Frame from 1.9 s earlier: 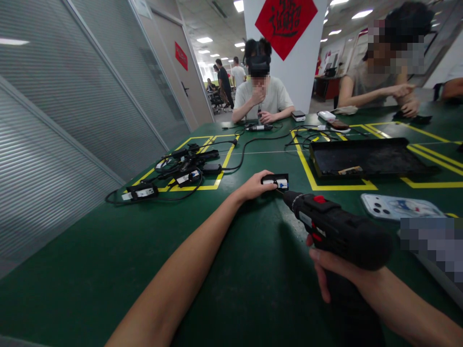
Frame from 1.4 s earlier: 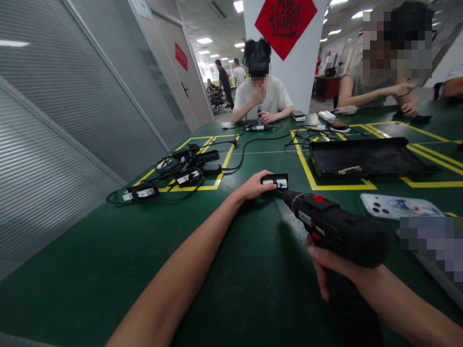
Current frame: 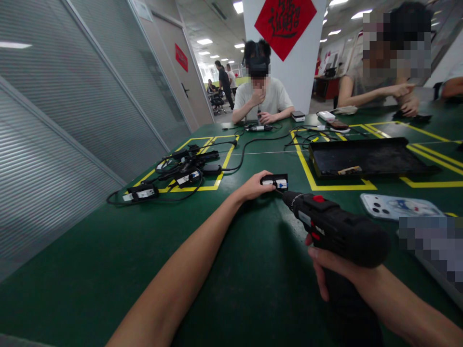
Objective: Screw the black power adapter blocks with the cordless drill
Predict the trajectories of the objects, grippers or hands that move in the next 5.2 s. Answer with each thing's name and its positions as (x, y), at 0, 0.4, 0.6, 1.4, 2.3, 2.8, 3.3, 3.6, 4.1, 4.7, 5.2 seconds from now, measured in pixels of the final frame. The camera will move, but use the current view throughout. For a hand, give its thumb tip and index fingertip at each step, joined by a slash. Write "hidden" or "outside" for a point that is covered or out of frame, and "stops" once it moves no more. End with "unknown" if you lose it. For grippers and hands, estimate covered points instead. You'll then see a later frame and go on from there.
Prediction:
black cordless drill: (337, 229) (337, 233) (328, 235) (284, 245) (293, 253) stops
small black clip: hidden hidden hidden hidden hidden hidden hidden (254, 169) (190, 202) (180, 208) (181, 210)
left hand: (274, 188)/(275, 178) (274, 189)/(275, 178) (275, 189)/(275, 178) (274, 188)/(277, 175) (277, 194)/(277, 182) (277, 194)/(278, 183) (278, 194)/(278, 183) (258, 179)/(256, 168) (190, 203)/(193, 202) (183, 207)/(185, 201) (183, 205)/(186, 195)
right hand: (304, 247)/(305, 245) (301, 252)/(302, 247) (299, 251)/(306, 261) (290, 274)/(298, 262) (282, 190)/(284, 182) stops

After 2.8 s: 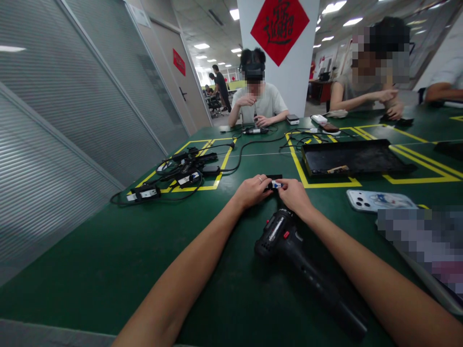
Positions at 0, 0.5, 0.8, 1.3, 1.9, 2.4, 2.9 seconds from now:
small black clip: hidden hidden (250, 169) (192, 200) (183, 206) stops
left hand: (271, 192)/(272, 182) (272, 191)/(272, 182) (254, 178)/(253, 168) (192, 201)/(194, 201) (185, 205)/(187, 200) (185, 202)/(188, 194) (269, 194)/(272, 179)

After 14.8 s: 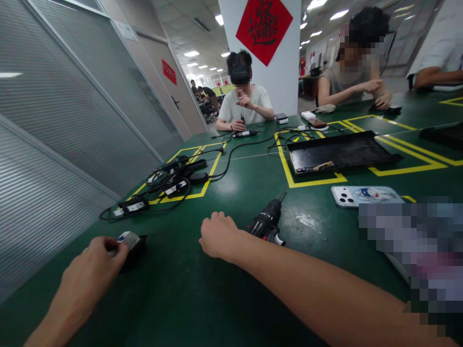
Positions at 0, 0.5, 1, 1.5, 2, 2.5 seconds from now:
black and white adapter block: (128, 248) (225, 193) (248, 187) stops
left hand: (131, 241)/(117, 248) (224, 201)/(223, 194) (248, 192)/(247, 187) (250, 192)/(252, 183) stops
right hand: (203, 238)/(206, 227) (230, 189)/(231, 180) (252, 188)/(252, 182) stops

